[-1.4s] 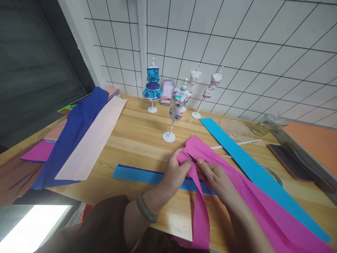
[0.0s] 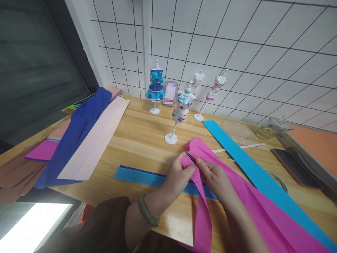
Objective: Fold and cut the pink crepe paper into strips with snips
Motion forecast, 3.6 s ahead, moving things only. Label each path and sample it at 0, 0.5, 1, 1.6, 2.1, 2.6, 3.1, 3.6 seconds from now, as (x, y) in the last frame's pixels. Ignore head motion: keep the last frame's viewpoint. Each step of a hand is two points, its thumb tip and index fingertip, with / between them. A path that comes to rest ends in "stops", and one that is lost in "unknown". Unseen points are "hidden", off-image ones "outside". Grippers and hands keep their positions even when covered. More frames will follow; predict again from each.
wide pink crepe paper sheet: (250, 200) (243, 201) (246, 202) (249, 166) (251, 173) stops
narrow pink crepe paper strip: (203, 207) (197, 206) (200, 212) (199, 210) (202, 210) (210, 224) (185, 232) (182, 191)
black and gold snips: (194, 160) (252, 184) (275, 196) (273, 160) (293, 187) (301, 201) stops
left hand: (197, 167)/(199, 160) (192, 163)/(191, 155) (193, 165)/(192, 156) (192, 165)/(188, 154) (197, 167)/(193, 155) (200, 188)/(197, 161) (121, 184)/(122, 169) (127, 172)/(126, 172)
right hand: (195, 159)/(201, 174) (240, 186)/(243, 188) (271, 199)/(271, 199) (268, 164)/(273, 164) (295, 190)/(300, 198) (216, 229)/(209, 240) outside (247, 205)/(245, 201)

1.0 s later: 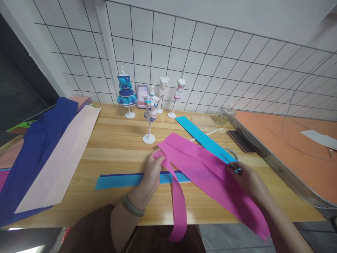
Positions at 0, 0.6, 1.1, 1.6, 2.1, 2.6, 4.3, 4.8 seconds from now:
wide pink crepe paper sheet: (213, 176) (211, 147) (204, 158) stops
narrow pink crepe paper strip: (178, 194) (178, 193) (180, 192) (182, 199) (168, 215) (164, 182) (151, 180) (151, 185)
layered blue crepe paper strips: (165, 178) (165, 178) (165, 178) (165, 178) (165, 178) (165, 178) (165, 178) (153, 182)
black and gold snips: (231, 165) (228, 139) (241, 155) (244, 161) stops
left hand: (168, 157)/(167, 150) (168, 157)/(164, 149) (171, 157)/(168, 149) (171, 173)/(168, 152) (101, 194)/(100, 179) (107, 181)/(106, 181) (81, 189)/(76, 183) (73, 201)/(76, 182)
right hand: (227, 168)/(228, 168) (225, 143)/(228, 142) (241, 157)/(245, 161) (187, 201)/(185, 212) (220, 218)/(224, 221) (213, 177)/(212, 175) unknown

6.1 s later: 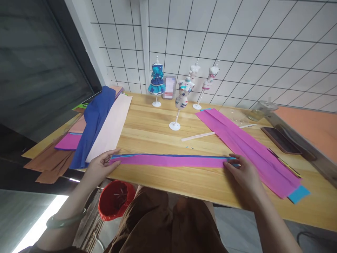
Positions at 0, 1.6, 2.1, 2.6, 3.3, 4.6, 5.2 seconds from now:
narrow pink crepe paper strip: (170, 162) (170, 163) (168, 164) (173, 167) (177, 167) (170, 159) (170, 159)
layered blue crepe paper strips: (173, 156) (172, 157) (169, 158) (172, 165) (178, 165) (175, 156) (175, 156)
left hand: (122, 161)/(119, 151) (120, 160)/(120, 151) (121, 163)/(121, 157) (119, 163)/(121, 162) (126, 163)/(124, 159) (120, 160)/(115, 162) (120, 159)/(115, 161)
right hand: (226, 162)/(228, 155) (220, 160)/(222, 152) (216, 162)/(218, 159) (229, 167)/(227, 164) (229, 167)/(227, 166) (239, 162)/(240, 157) (221, 156)/(219, 152)

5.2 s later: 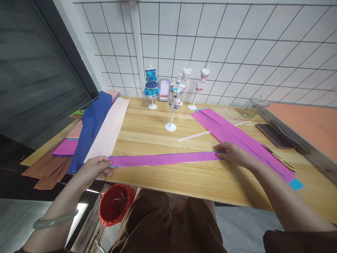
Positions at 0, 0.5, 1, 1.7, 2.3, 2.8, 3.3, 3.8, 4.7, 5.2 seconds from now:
narrow pink crepe paper strip: (166, 160) (166, 159) (183, 154) (189, 157) (194, 160) (191, 166) (192, 170) (193, 170) (189, 171) (181, 167)
layered blue crepe paper strips: (170, 155) (170, 155) (186, 148) (192, 151) (194, 154) (191, 160) (192, 163) (193, 162) (189, 164) (182, 160)
left hand: (117, 161)/(112, 164) (115, 162)/(112, 163) (136, 162)/(131, 163) (154, 168)/(149, 168) (153, 174)/(148, 167) (150, 189)/(147, 181) (153, 195)/(152, 182) (159, 202)/(156, 188) (162, 194)/(162, 189) (147, 181)/(148, 179)
right hand: (216, 154)/(214, 150) (216, 155)/(221, 157) (237, 143)/(239, 142) (220, 145)/(220, 138) (179, 182)/(175, 167) (178, 183)/(174, 169) (171, 195)/(172, 174) (175, 194)/(171, 182) (171, 193)/(165, 184) (188, 185)/(186, 172)

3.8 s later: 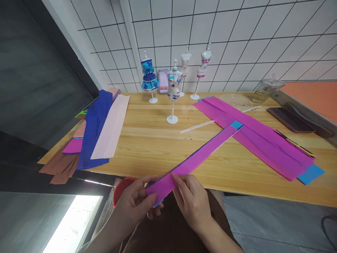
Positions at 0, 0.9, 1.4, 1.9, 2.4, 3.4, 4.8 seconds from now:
narrow pink crepe paper strip: (195, 161) (191, 163) (183, 158) (180, 158) (178, 155) (179, 149) (174, 162)
layered blue crepe paper strips: (195, 153) (191, 156) (184, 152) (182, 151) (180, 149) (180, 143) (173, 155)
left hand: (159, 193)/(158, 180) (164, 185)/(165, 181) (150, 174)/(151, 171) (145, 171)/(146, 174) (143, 165)/(142, 169) (144, 161)/(142, 163) (150, 171)/(154, 185)
right hand: (177, 185)/(172, 174) (174, 184)/(168, 176) (191, 176)/(189, 163) (212, 149)/(207, 141) (215, 141)/(214, 142) (155, 172)/(151, 164) (158, 188)/(151, 184)

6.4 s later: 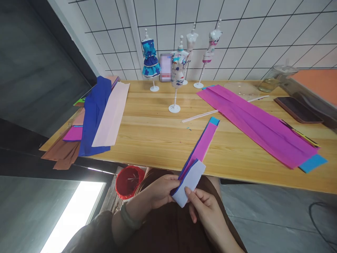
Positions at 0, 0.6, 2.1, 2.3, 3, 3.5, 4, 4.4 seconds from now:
left hand: (190, 184)/(192, 187) (194, 188)/(196, 190) (197, 183)/(199, 184) (197, 181)/(199, 185) (190, 179)/(194, 186) (191, 182)/(197, 191) (192, 185)/(196, 192) (194, 187)/(197, 193)
right hand: (186, 188)/(186, 204) (183, 190)/(189, 213) (181, 192)/(186, 212) (181, 192)/(187, 214) (202, 184)/(199, 198) (202, 181)/(194, 174) (197, 180)/(188, 173) (196, 178)/(190, 169)

